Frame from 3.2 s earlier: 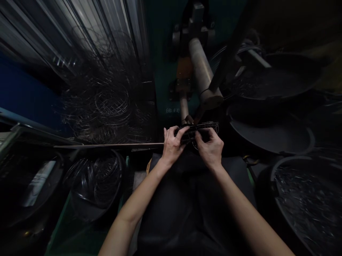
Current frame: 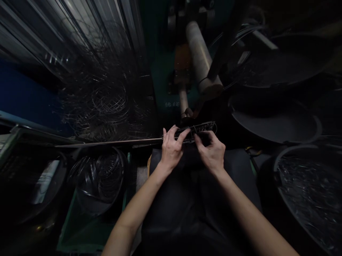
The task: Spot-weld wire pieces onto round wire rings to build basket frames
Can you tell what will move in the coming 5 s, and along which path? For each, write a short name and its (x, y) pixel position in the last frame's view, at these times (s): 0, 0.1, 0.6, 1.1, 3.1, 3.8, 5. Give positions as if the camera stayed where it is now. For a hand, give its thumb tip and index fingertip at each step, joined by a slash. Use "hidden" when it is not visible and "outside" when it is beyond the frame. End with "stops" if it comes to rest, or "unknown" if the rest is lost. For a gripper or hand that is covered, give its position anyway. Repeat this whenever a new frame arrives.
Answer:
round wire basket frame: (193, 132) (193, 132) (196, 129) (196, 126) (192, 156) (191, 135) (193, 128)
left hand: (178, 142)/(188, 129) (179, 140)/(188, 128) (181, 140)/(190, 127) (181, 136)/(189, 124) (176, 166)/(172, 145) (176, 143)/(184, 128) (180, 135)/(187, 123)

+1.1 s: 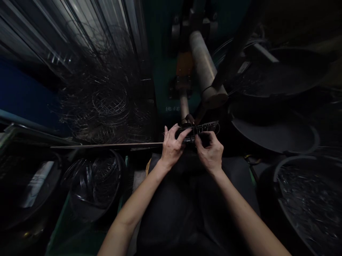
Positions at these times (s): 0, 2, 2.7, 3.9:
round wire basket frame: (196, 131) (191, 161) (190, 140) (192, 133)
left hand: (181, 141)/(189, 128) (174, 171)/(171, 149) (175, 147)/(184, 132) (179, 140)/(187, 127)

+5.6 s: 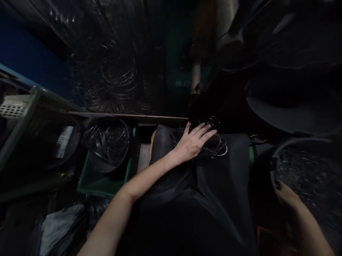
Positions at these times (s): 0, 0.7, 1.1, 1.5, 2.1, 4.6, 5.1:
round wire basket frame: (201, 142) (181, 138) (194, 128) (197, 126) (198, 117) (196, 142) (187, 120)
short wire piece: hidden hidden hidden (199, 124) (200, 116) hidden hidden
left hand: (200, 145)/(212, 133) (167, 141)/(168, 125) (184, 133)/(187, 119) (189, 132)/(193, 118) (189, 125)/(194, 111) (180, 147)/(179, 121) (173, 130)/(161, 100)

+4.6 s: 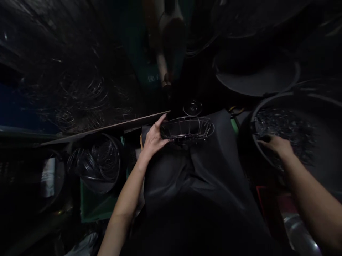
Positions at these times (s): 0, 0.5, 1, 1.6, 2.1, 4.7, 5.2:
round wire basket frame: (187, 130) (172, 113) (180, 114) (179, 113) (179, 106) (180, 120) (181, 113)
left hand: (174, 140)/(165, 116) (162, 126)/(140, 100) (169, 121)/(176, 104) (171, 119)/(177, 107) (170, 113)/(177, 102) (175, 126)/(174, 112) (176, 123)/(174, 108)

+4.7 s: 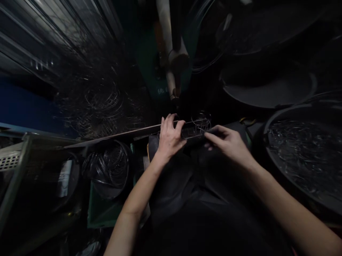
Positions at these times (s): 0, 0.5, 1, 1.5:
round wire basket frame: (188, 129) (189, 122) (188, 112) (189, 108)
short wire piece: hidden (191, 119) (189, 111) (189, 107)
left hand: (182, 135)/(182, 121) (184, 132)/(182, 117) (183, 122)/(180, 110) (184, 118)/(181, 106)

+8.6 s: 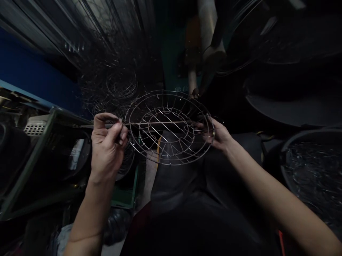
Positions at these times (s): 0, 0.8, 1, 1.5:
round wire basket frame: (168, 127) (173, 143) (175, 145) (179, 144)
left hand: (126, 122)/(115, 120) (145, 143)/(137, 142) (145, 151)/(142, 149) (150, 161)/(153, 150)
right hand: (203, 111)/(201, 120) (194, 140)/(200, 138) (195, 142)/(205, 138) (200, 142)/(210, 137)

